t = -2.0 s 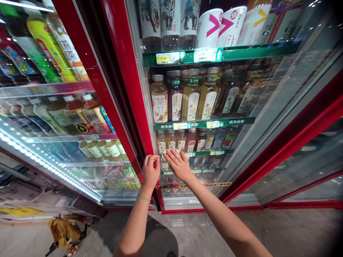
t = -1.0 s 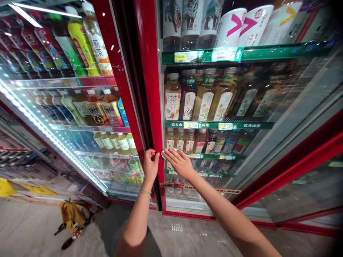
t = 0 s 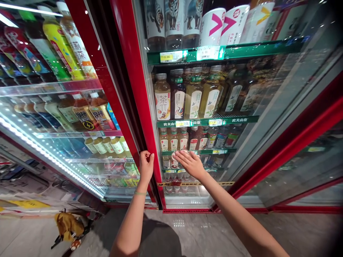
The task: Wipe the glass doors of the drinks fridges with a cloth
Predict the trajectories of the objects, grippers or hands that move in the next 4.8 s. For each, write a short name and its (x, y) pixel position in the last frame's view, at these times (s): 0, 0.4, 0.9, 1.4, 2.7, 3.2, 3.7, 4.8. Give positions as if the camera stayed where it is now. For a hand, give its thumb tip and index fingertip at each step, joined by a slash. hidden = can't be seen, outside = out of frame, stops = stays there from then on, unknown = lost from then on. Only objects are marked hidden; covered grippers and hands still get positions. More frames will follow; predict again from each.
white cleaning cloth: (176, 156) (165, 156) (163, 152) (172, 157) (232, 156) (235, 153) (245, 155) (180, 140)
left hand: (152, 153)/(149, 155) (153, 154)/(150, 155) (153, 154)/(150, 155) (155, 154)/(152, 155) (196, 152)/(186, 143) (174, 161)/(169, 152) (178, 160)/(169, 152) (163, 164)/(161, 153)
right hand: (181, 159)/(172, 154) (172, 160)/(162, 156) (171, 161)/(162, 156) (181, 160)/(173, 156) (234, 160)/(232, 153) (222, 159)/(236, 151) (239, 158)/(255, 152) (183, 151)/(175, 143)

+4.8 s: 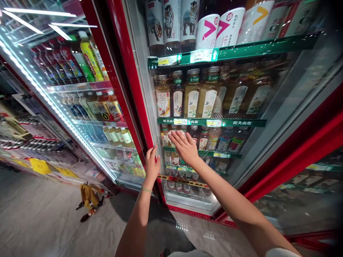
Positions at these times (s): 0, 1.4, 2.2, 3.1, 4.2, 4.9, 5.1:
white cleaning cloth: (174, 136) (214, 157) (214, 161) (247, 167) (245, 169) (226, 161) (244, 157)
left hand: (158, 156)/(157, 146) (182, 158)/(175, 148) (170, 160)/(168, 153) (200, 165)/(196, 157) (206, 170)/(209, 165) (185, 161)/(188, 156) (184, 161)/(185, 155)
right hand: (177, 146)/(168, 138) (220, 162)/(212, 155) (211, 165)/(214, 157) (233, 171)/(239, 164) (241, 168)/(250, 164) (224, 163)/(224, 158) (235, 158)/(241, 152)

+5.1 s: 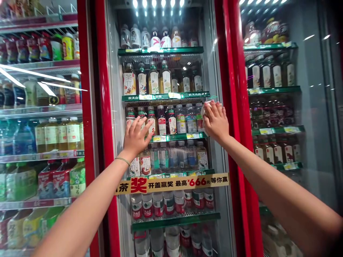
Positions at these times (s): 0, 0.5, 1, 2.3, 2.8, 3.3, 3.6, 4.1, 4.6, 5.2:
white cleaning cloth: (207, 111) (209, 113) (207, 111) (160, 130) (168, 121) (166, 116) (164, 113) (155, 128) (168, 117) (164, 126)
left hand: (151, 133)/(152, 122) (151, 133)/(152, 122) (151, 133)/(152, 123) (138, 129)/(139, 119) stops
right hand: (202, 119)/(202, 105) (204, 117)/(207, 105) (199, 115)/(202, 102) (163, 135)/(156, 121) (167, 130)/(160, 117) (165, 126)/(161, 111) (161, 124)/(158, 109) (158, 132)/(152, 118) (165, 128)/(162, 113) (166, 135)/(158, 122)

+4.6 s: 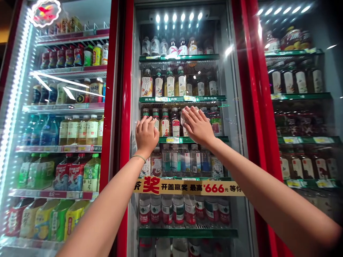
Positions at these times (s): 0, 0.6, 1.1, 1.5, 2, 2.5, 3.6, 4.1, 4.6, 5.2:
white cleaning cloth: (185, 117) (181, 126) (187, 124) (191, 133) (221, 124) (206, 128) (174, 116) (155, 131) (151, 118) (130, 127)
left hand: (154, 128)/(157, 120) (154, 128)/(157, 120) (165, 137)/(172, 130) (165, 138)/(172, 131) (165, 138)/(172, 131) (163, 137)/(171, 130) (149, 131)/(153, 122) (140, 142)/(145, 136) (132, 152)/(136, 145) (136, 180)/(142, 171)
right hand: (181, 128)/(179, 113) (181, 135)/(175, 121) (189, 134)/(186, 119) (193, 138)/(188, 124) (217, 132)/(219, 117) (203, 134)/(203, 118) (170, 130)/(166, 115) (159, 136)/(151, 123) (148, 129)/(143, 116) (133, 136)/(123, 124)

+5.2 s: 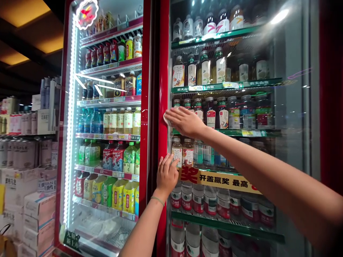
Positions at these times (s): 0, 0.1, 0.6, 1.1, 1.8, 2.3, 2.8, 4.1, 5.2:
white cleaning cloth: (168, 117) (170, 113) (172, 139) (193, 130) (209, 148) (240, 143) (260, 154) (235, 153) (196, 146)
left hand: (173, 168)/(178, 160) (173, 168)/(179, 160) (172, 168)/(178, 161) (172, 168)/(177, 162) (188, 161)/(192, 152) (205, 158)/(208, 147) (212, 160)/(218, 148) (205, 162)/(213, 153) (173, 160)/(176, 152)
right hand: (170, 126)/(162, 114) (171, 126)/(164, 112) (176, 141)/(165, 131) (195, 140)/(189, 126) (213, 156)/(208, 143) (238, 154)/(240, 138) (257, 165)/(256, 150) (233, 164)/(231, 149) (199, 158)/(192, 145)

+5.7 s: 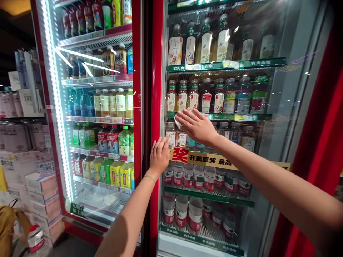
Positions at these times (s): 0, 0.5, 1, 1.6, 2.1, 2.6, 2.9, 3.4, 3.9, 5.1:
white cleaning cloth: (180, 120) (162, 130) (162, 139) (168, 143) (167, 126) (174, 137) (178, 135) (193, 138) (211, 138) (269, 164)
left hand: (168, 151)/(170, 140) (170, 161)/(173, 153) (170, 161)/(172, 154) (170, 161)/(172, 156) (169, 161)/(171, 156) (169, 161)/(172, 156) (168, 162)/(171, 155) (168, 162)/(172, 155) (187, 153)/(191, 143) (212, 162)/(226, 154)
right hand: (181, 132)/(172, 121) (166, 136)/(154, 127) (169, 144)/(158, 136) (175, 150)/(163, 147) (169, 137)/(160, 126) (177, 147)/(169, 136) (182, 143)/(174, 132) (194, 147)/(192, 134) (210, 151)/(208, 138) (257, 170)/(267, 157)

